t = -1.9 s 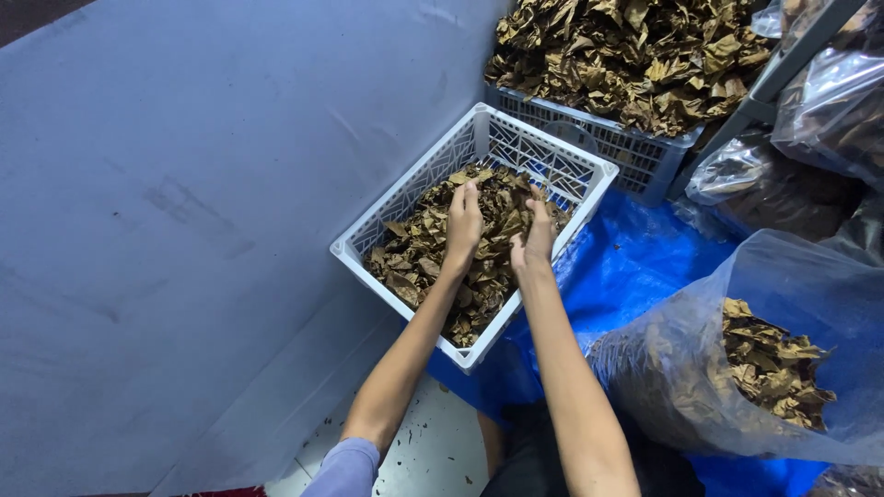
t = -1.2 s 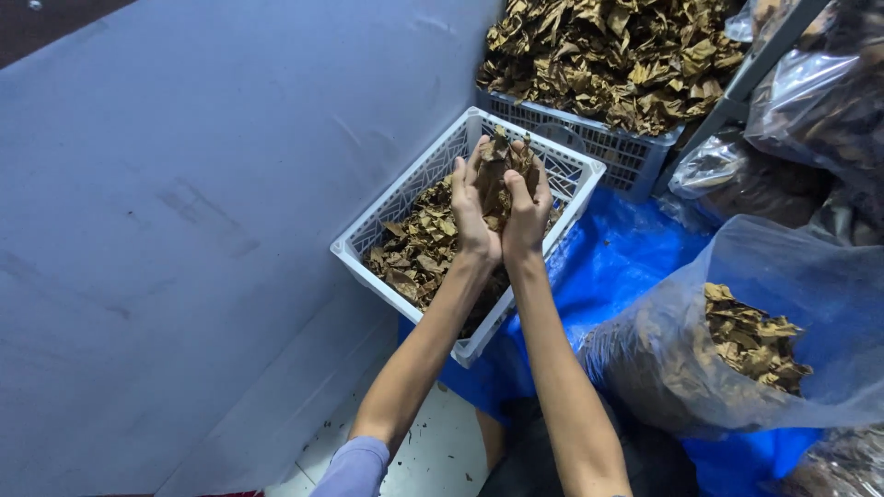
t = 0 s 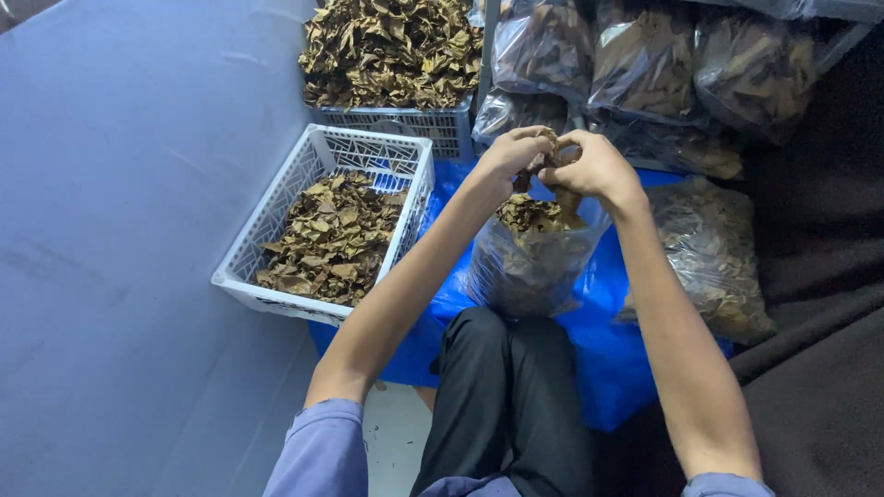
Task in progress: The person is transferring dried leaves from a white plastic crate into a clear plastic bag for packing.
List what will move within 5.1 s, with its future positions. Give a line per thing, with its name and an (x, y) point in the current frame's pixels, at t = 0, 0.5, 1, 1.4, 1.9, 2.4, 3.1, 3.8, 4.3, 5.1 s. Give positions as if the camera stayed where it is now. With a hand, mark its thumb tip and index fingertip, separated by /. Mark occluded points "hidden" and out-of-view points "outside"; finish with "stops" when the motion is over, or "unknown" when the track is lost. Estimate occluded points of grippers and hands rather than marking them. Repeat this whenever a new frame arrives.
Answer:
open clear plastic bag of dried leaves: (533, 248) (533, 248) (543, 242) (536, 230) (525, 227) stops
handful of dried leaves: hidden hidden hidden hidden hidden hidden (296, 212) (314, 200) (294, 193) (290, 189)
left hand: (552, 142)/(545, 127) (557, 146)/(557, 134) (506, 187)/(474, 141) (470, 179)/(483, 171) (313, 190)/(314, 173) (273, 214)/(280, 213) (261, 214)/(268, 214) (302, 187)/(314, 190) (250, 205)/(268, 190) (265, 192)/(278, 181)
right hand: (533, 180)/(552, 153) (549, 188)/(559, 159) (528, 231)/(506, 219) (546, 180)/(520, 172) (452, 163)/(446, 138) (314, 267)/(325, 218) (313, 207)/(311, 187) (314, 188)/(323, 191) (302, 164)/(309, 167) (272, 185)/(286, 166)

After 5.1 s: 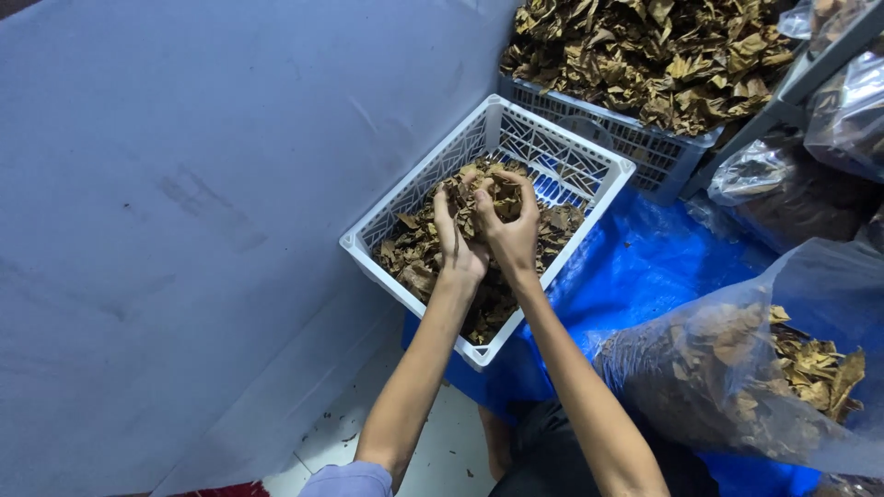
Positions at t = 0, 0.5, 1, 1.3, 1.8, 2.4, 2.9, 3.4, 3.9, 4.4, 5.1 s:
open clear plastic bag of dried leaves: (760, 366) (760, 366) (760, 366) (760, 366) (760, 366) (760, 366) (771, 400) (787, 408) (777, 409) (780, 388) (794, 403)
handful of dried leaves: (485, 202) (491, 215) (518, 205) (627, 215) outside (847, 395) hidden hidden hidden hidden hidden
left hand: (456, 194)/(468, 179) (470, 184)/(461, 178) (521, 186)/(504, 173) (614, 200)/(602, 188) outside outside/(875, 277) (773, 340)/(781, 318) (804, 355)/(834, 338) (796, 352)/(833, 340) (779, 340)/(814, 336) (783, 379)/(844, 385)
right hand: (471, 193)/(491, 171) (511, 191)/(517, 175) (499, 212)/(520, 186) (619, 211)/(641, 183) outside (873, 338)/outside (835, 413)/(813, 404) (699, 374)/(708, 315) (773, 390)/(741, 361) (737, 398)/(749, 353) (737, 426)/(693, 361)

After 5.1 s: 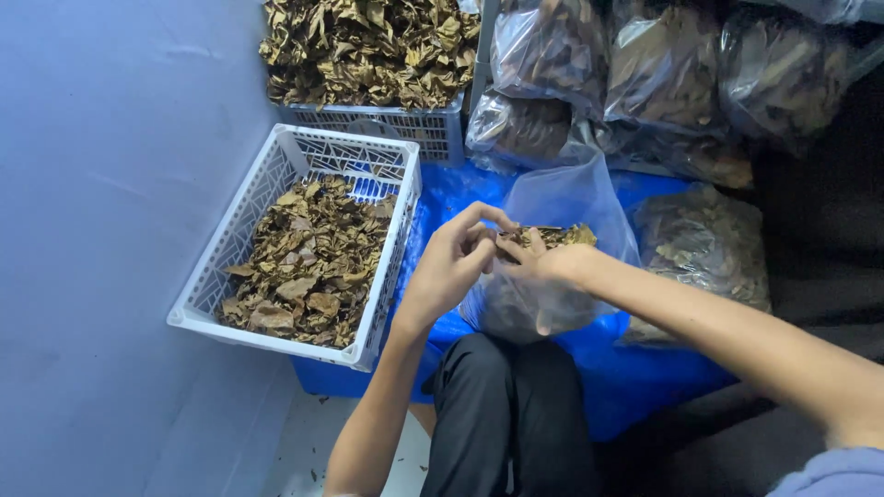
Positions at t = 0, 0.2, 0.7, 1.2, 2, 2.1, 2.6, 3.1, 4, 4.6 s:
open clear plastic bag of dried leaves: (546, 260) (541, 259) (547, 269) (543, 271) (538, 294) (535, 294) (539, 287) (555, 284) (547, 288) (550, 290)
left hand: (487, 246)/(516, 230) (486, 242)/(510, 230) (478, 247)/(498, 243) (551, 292)/(575, 285) (570, 303)/(558, 285) (539, 280)/(567, 275) (525, 297)/(552, 294) (536, 301)/(558, 291) (570, 277)/(570, 267) (550, 296)/(552, 263)
right hand: (535, 297)/(496, 267) (532, 305)/(491, 269) (543, 263)/(534, 228) (630, 253)/(633, 252) (618, 271)/(605, 259) (618, 261)/(607, 250) (605, 274)/(583, 264) (620, 280)/(600, 257) (646, 287)/(625, 249) (626, 283)/(601, 252)

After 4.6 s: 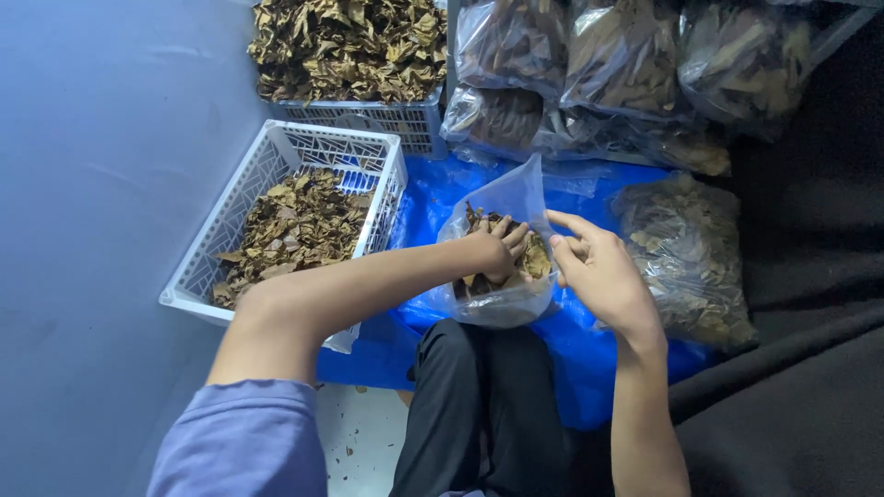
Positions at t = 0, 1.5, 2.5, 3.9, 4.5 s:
left hand: (518, 273)/(524, 243) (522, 238)/(530, 227) (528, 280)/(543, 267) (541, 259)/(529, 235) (538, 238)/(535, 239)
right hand: (557, 244)/(540, 216) (556, 248)/(544, 206) (555, 246)/(542, 203) (560, 240)/(548, 198) (578, 238)/(578, 201)

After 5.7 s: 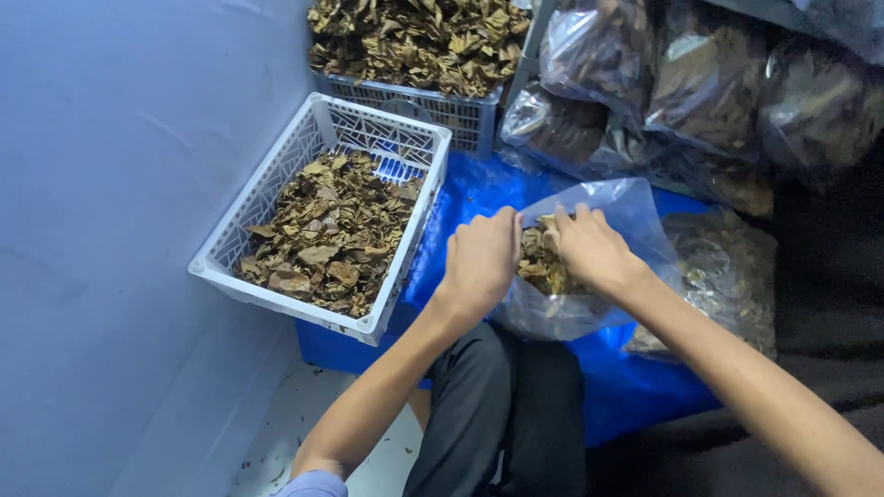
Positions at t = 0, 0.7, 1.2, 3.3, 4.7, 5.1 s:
open clear plastic bag of dried leaves: (577, 269) (581, 267) (575, 259) (544, 267) stops
left hand: (519, 219)/(508, 233) (508, 205)/(505, 214) (502, 203)/(506, 217) (448, 198)/(458, 193) (262, 215)/(266, 213) (243, 174)/(268, 195)
right hand: (549, 236)/(562, 221) (545, 269)/(548, 243) (537, 249)/(529, 225) (391, 63)/(378, 58) (287, 217)/(280, 198) (308, 212)/(272, 215)

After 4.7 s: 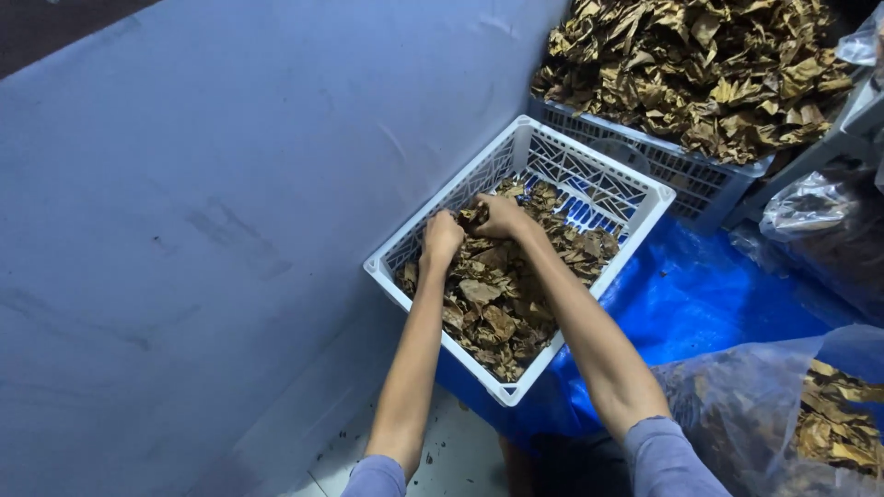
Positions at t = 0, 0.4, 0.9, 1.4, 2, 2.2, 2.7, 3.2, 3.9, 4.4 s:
handful of dried leaves: hidden hidden hidden hidden hidden hidden hidden (460, 274) (486, 244) (488, 233)
left hand: (452, 226)/(452, 223) (462, 191)/(470, 213) (485, 191)/(496, 219) (471, 220)/(471, 230) (435, 233)/(450, 242) (450, 228)/(463, 225) (442, 219)/(443, 214) (438, 235)/(450, 240) (457, 224)/(475, 223) (472, 213)/(482, 204)
right hand: (471, 233)/(470, 211) (517, 256)/(479, 246) (528, 260)/(516, 239) (514, 246)/(495, 232) (463, 256)/(456, 247) (470, 246)/(458, 235) (465, 253)/(460, 243) (451, 294)/(448, 259) (502, 223)/(510, 206) (468, 235)/(480, 206)

